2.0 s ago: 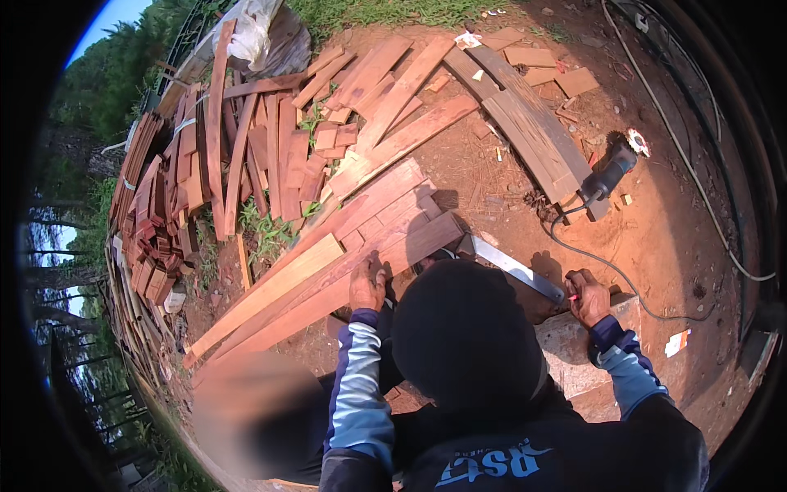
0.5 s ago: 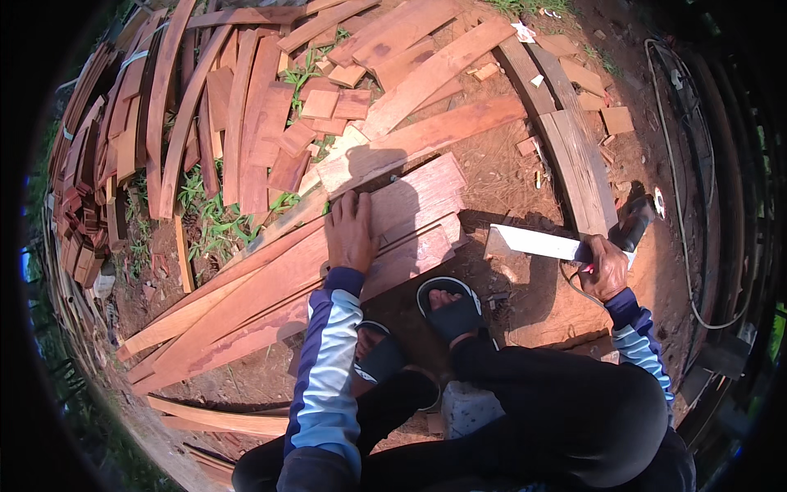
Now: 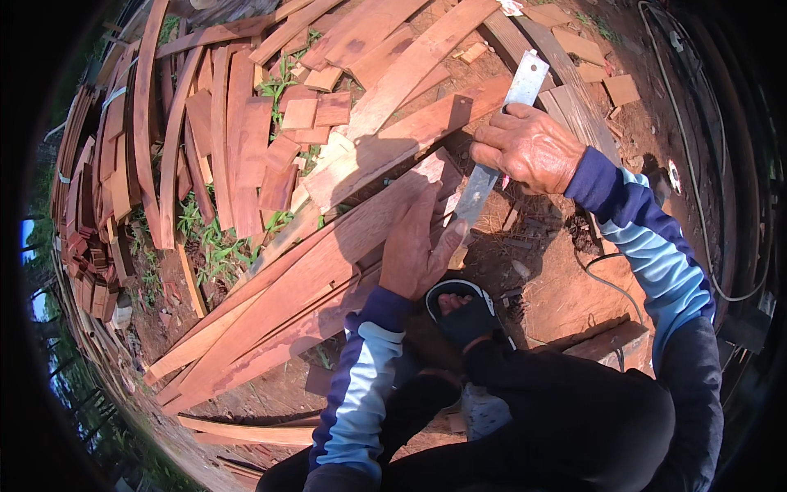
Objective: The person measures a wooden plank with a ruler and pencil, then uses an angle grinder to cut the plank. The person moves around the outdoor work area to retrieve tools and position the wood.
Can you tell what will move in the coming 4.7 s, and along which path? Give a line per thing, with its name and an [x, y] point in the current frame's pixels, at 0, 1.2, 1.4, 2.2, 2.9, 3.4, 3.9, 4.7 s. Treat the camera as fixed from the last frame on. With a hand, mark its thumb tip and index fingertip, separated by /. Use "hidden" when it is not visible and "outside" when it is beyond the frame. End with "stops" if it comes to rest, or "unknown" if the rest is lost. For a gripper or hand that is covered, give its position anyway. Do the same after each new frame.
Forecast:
steel try square with dark metal stock: [502, 133] [398, 144] stops
red pencil: [505, 181] [482, 212] [481, 206] [479, 214] stops
left hand: [459, 224]/[440, 190] [429, 197]/[398, 167] [432, 201]/[405, 163] [434, 209]/[411, 163] stops
right hand: [507, 166]/[484, 151] [455, 204]/[451, 209] [455, 196]/[452, 206] [455, 202]/[448, 211] stops

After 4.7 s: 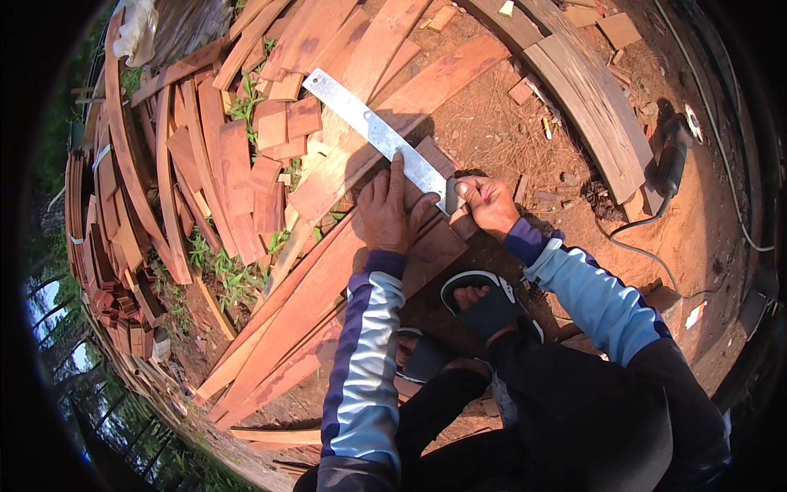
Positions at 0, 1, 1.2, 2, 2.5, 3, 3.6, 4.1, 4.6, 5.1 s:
steel try square with dark metal stock: [379, 132] [382, 132] [382, 132] [460, 132] [623, 241] hidden hidden hidden hidden [444, 228]
red pencil: [484, 194] [487, 194] [487, 194] [529, 208] [622, 323] [763, 303] [738, 339] [749, 282] [724, 401] [482, 420]
left hand: [434, 197]/[396, 154] [435, 198]/[398, 155] [435, 197]/[399, 154] [421, 205]/[379, 167] [391, 246]/[354, 221] [231, 182]/[209, 166] [238, 184]/[222, 176] [220, 198]/[206, 189] [209, 187]/[206, 181] [150, 258]/[152, 244]
right hand: [457, 188]/[449, 191] [457, 185]/[451, 188] [457, 185]/[451, 189] [510, 193]/[501, 199] [620, 307]/[612, 302] unknown

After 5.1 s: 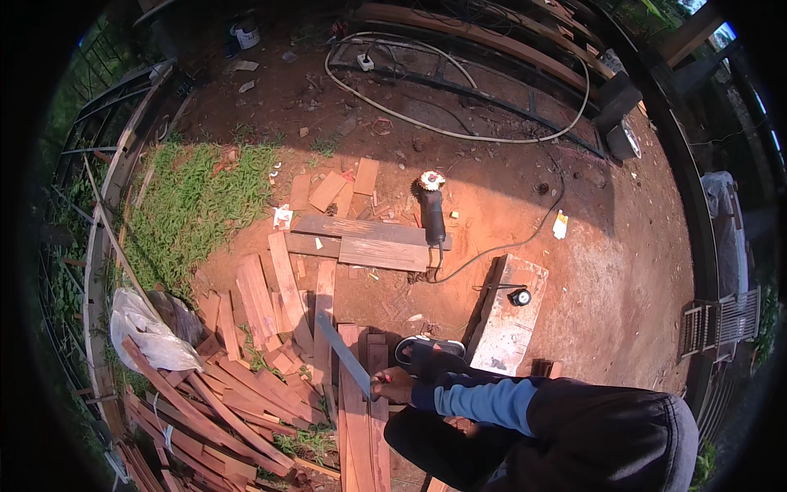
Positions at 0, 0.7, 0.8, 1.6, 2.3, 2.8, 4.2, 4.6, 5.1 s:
steel try square with dark metal stock: [347, 357] [596, 186] [599, 177] [599, 102] [612, 209] [607, 315] hidden hidden hidden
red pencil: [386, 379] [619, 259] [622, 248] hidden hidden hidden [639, 176] [612, 120] [617, 45]
left hand: [274, 447]/[268, 444] [286, 224]/[272, 217] [298, 204]/[282, 200] [529, 63]/[514, 67] [542, 34]/[533, 36] [588, 82]/[578, 84] [497, 57]/[483, 67] [512, 1]/[507, 4] outside
right hand: [369, 388]/[374, 391] [602, 245]/[604, 255] [606, 235]/[607, 244] [605, 116]/[605, 118] [604, 197]/[603, 193] [602, 302]/[602, 299] [636, 173]/[634, 172] [609, 117]/[607, 119] [615, 42]/[615, 45]

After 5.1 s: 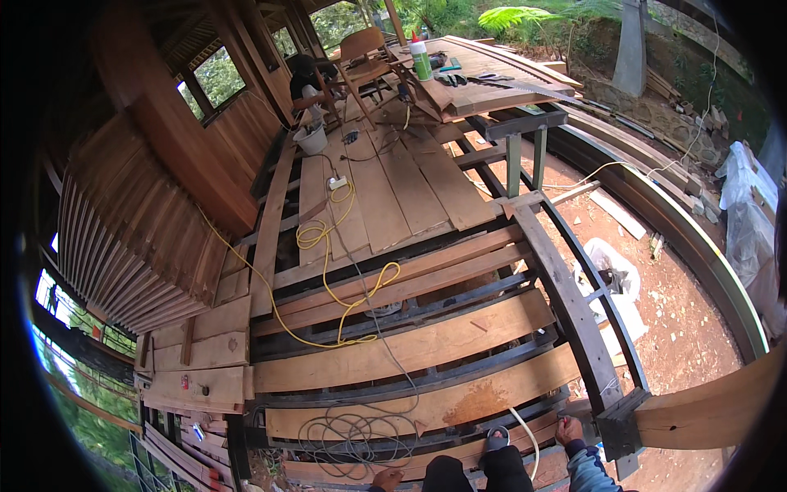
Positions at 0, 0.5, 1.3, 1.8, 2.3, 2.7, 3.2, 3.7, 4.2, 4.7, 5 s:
steel try square with teal handle: [453, 63] [453, 63] [453, 63] [453, 63] [464, 55] [444, 10] [331, 288] [478, 418] [518, 382] [543, 419] outside
red pencil: [564, 422] [511, 161] [484, 106] [478, 107] [479, 109] hidden hidden hidden hidden hidden hidden
left hand: [403, 475]/[402, 473] [385, 415]/[381, 406] [459, 68]/[454, 64] [460, 85]/[453, 79] [474, 78]/[470, 72] [461, 43]/[457, 37] [405, 282]/[394, 312] [472, 379]/[508, 396] [483, 367]/[516, 357] [514, 414]/[534, 396] [511, 487]/[533, 475]
right hand: [559, 421]/[560, 426] [505, 162]/[502, 153] [485, 107]/[485, 103] [478, 110]/[478, 103] [480, 111]/[479, 105] [489, 116]/[490, 113] [484, 94]/[483, 93] [357, 204]/[361, 210] [277, 316]/[283, 320] [344, 420]/[348, 421] outside

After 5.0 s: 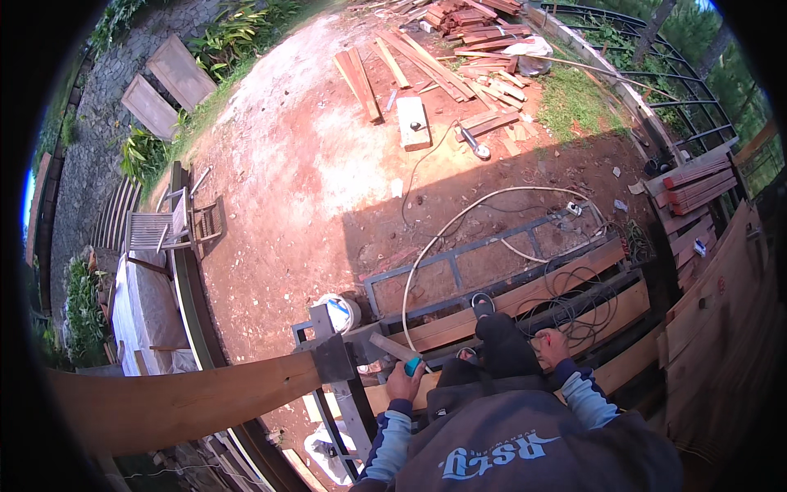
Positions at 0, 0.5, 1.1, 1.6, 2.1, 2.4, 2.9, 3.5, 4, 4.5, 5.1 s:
steel try square with teal handle: [395, 349] [445, 217] [411, 153] [409, 101] [388, 82] [373, 70] [365, 50] [392, 36] [411, 27] [443, 41] [459, 63]
red pencil: hidden [483, 249] [428, 178] [423, 120] [407, 97] [393, 93] [378, 71] [402, 54] [417, 43] [433, 49] [451, 80]
left hand: [424, 365]/[406, 367] [470, 258]/[454, 254] [428, 194]/[416, 188] [411, 122]/[418, 128] [392, 105]/[400, 105] [371, 81]/[379, 88] [361, 63]/[368, 71] [389, 48]/[388, 51] [407, 37]/[406, 40] [429, 49]/[430, 50] [450, 68]/[451, 71]
right hand: [540, 336]/[536, 334] [469, 241]/[469, 256] [417, 179]/[418, 183] [418, 120]/[420, 122] [405, 96]/[409, 97] [387, 91]/[393, 96] [372, 71]/[373, 74] [397, 53]/[398, 55] [413, 41]/[413, 44] [430, 48]/[429, 50] [449, 78]/[451, 80]

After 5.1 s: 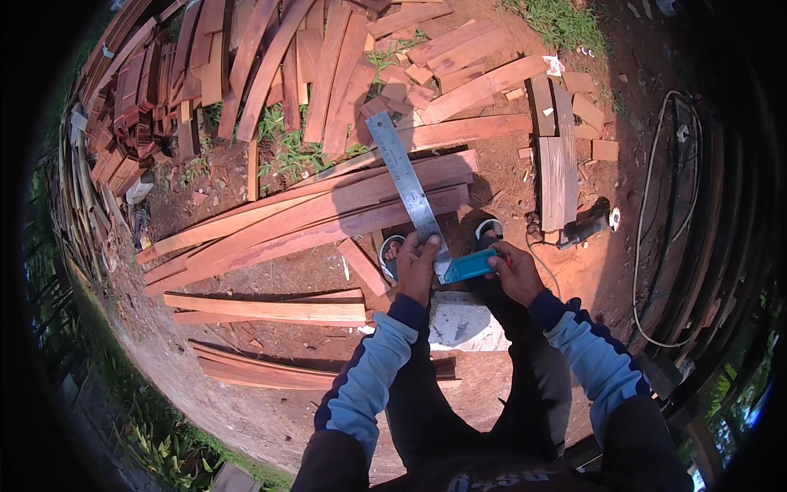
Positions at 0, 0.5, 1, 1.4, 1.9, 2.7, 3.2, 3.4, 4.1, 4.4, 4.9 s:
steel try square with teal handle: [409, 191] [443, 142] [468, 124] [483, 137] [468, 132] [461, 131] stops
red pencil: [508, 260] [495, 193] [485, 191] [500, 189] [485, 171] [488, 184] stops
left hand: [437, 238]/[435, 231] [448, 153]/[448, 153] [482, 152]/[472, 145] [443, 174]/[434, 157] [441, 191]/[443, 166] [447, 195]/[439, 158] stops
right hand: [488, 259]/[485, 250] [481, 189]/[482, 192] [477, 193]/[482, 184] [485, 184]/[482, 188] [472, 166]/[476, 173] [474, 173]/[470, 180] stops

